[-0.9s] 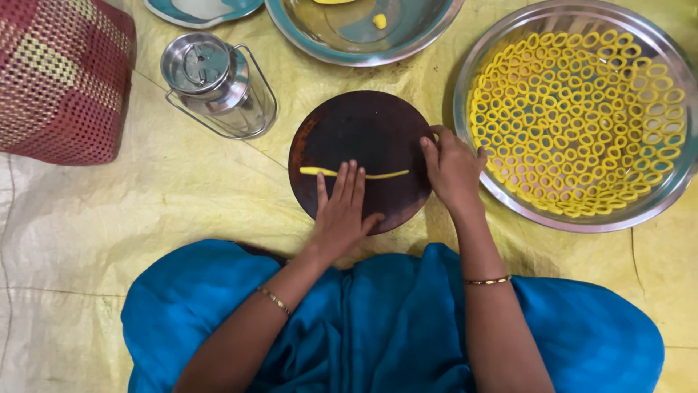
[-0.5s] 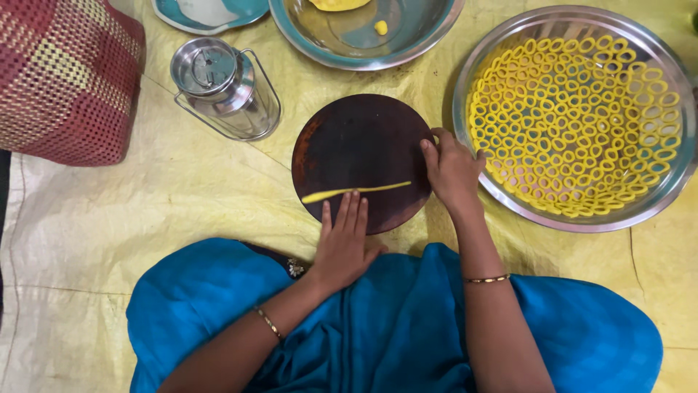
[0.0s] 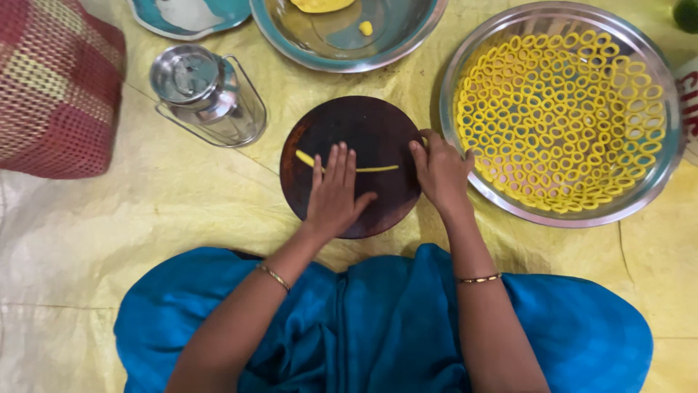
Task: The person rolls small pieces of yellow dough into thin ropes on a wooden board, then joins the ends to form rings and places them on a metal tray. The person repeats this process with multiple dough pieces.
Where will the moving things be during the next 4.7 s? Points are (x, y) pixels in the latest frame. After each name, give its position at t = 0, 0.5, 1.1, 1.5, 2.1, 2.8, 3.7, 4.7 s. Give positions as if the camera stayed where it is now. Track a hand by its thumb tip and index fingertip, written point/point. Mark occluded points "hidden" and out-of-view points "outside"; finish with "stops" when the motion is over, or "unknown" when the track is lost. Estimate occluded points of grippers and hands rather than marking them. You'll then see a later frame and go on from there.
yellow dough rope: (345, 169) (321, 168) (340, 208) (317, 187) (343, 168) (354, 164) (320, 159) (320, 159)
left hand: (375, 194)/(349, 150) (404, 154)/(391, 106) (421, 226)/(410, 172) (416, 153)/(405, 107) (344, 175)/(338, 153) (354, 174)/(352, 161) (366, 158)/(372, 155) (362, 159)/(370, 162)
right hand: (414, 143)/(423, 133) (415, 140)/(423, 130) (418, 140)/(426, 130) (421, 141)/(428, 129) (395, 165)/(398, 150) (395, 160)/(396, 153) (374, 161)/(380, 143) (374, 158)/(371, 146)

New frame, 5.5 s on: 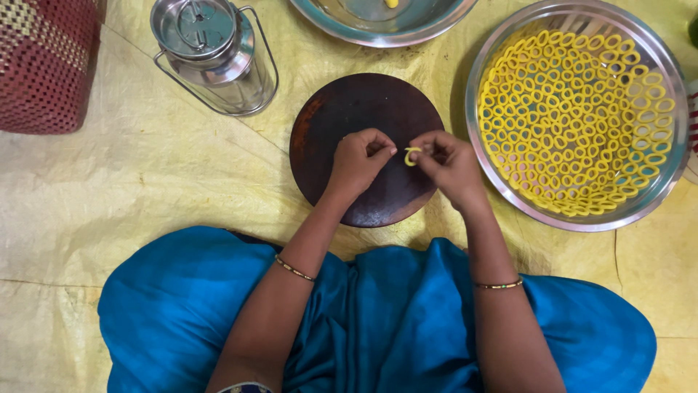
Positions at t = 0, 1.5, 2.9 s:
left hand: (392, 150)/(390, 149) (388, 149)/(396, 149) (401, 153)/(413, 157)
right hand: (411, 156)/(413, 147) (430, 136)/(425, 127) (448, 124)/(442, 116)

